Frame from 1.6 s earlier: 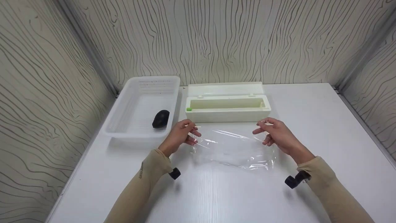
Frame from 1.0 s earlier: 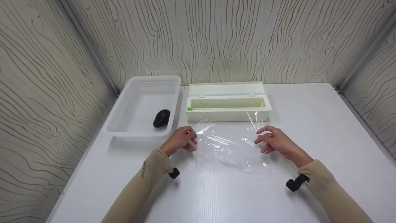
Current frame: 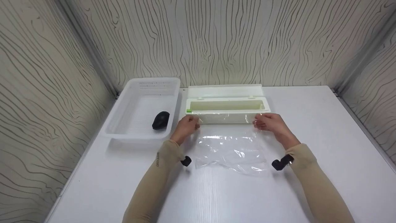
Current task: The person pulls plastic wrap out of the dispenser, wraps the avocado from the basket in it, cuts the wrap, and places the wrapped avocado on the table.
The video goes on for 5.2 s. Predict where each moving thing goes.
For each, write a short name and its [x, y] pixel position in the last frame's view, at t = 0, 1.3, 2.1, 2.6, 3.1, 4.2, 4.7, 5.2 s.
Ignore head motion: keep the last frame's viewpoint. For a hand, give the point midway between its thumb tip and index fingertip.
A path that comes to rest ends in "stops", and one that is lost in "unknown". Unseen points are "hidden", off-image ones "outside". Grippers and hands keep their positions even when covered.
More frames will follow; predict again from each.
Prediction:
clear plastic wrap sheet: [230, 143] [229, 139] [231, 144] [231, 148] [230, 150] [230, 153] stops
left hand: [203, 125] [201, 114] [203, 149] [201, 158] [200, 174] [194, 185] [194, 186] [197, 159]
right hand: [260, 123] [262, 111] [263, 146] [267, 163] [271, 176] [277, 188] [280, 188] [278, 134]

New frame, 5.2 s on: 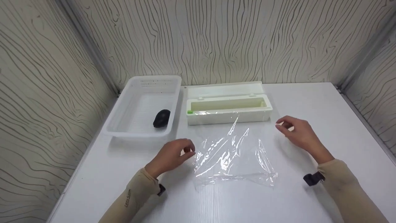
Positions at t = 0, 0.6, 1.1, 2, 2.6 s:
left hand: [198, 157] [167, 119] [169, 123] [172, 122] [172, 123]
right hand: [280, 131] [268, 106] stops

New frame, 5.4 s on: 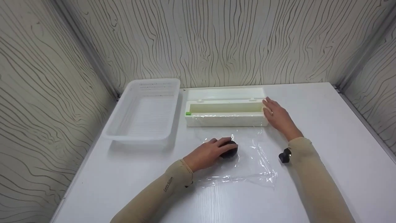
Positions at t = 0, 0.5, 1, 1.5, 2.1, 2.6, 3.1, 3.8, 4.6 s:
clear plastic wrap sheet: [233, 155] [233, 155] [233, 155] [233, 155] [232, 155] [232, 153] [231, 146] [229, 137] [228, 137]
left hand: [233, 156] [234, 155] [232, 154] [215, 179] [202, 189] [201, 180] [200, 168] [199, 139] [201, 138]
right hand: [268, 109] [268, 109] [268, 109] [269, 111] [270, 184] [272, 190] [272, 173] [267, 137] [261, 141]

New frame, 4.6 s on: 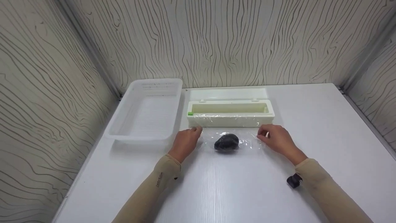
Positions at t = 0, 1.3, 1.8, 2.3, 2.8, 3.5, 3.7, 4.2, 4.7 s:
left hand: [203, 138] [224, 147] [227, 147] [227, 147] [228, 145] [230, 145] [230, 143] [230, 141] [230, 139]
right hand: [263, 142] [233, 147] [235, 148] [236, 146] [237, 146] [236, 145] [236, 144] [234, 143] [233, 140]

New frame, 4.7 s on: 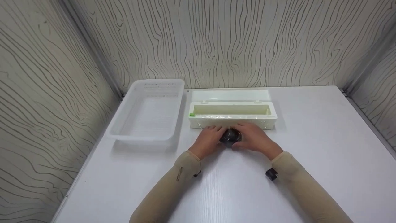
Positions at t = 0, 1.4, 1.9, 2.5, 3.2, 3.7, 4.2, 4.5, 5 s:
left hand: [231, 140] [232, 137] [230, 138] [231, 137] [228, 138] [229, 141] [229, 141] [227, 137] [208, 119]

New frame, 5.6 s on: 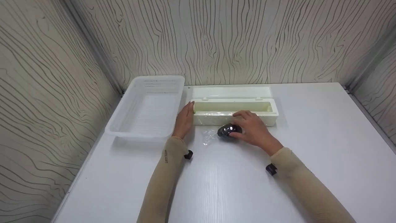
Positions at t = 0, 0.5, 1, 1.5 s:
right hand: [235, 134] [235, 135] [235, 134] [252, 111]

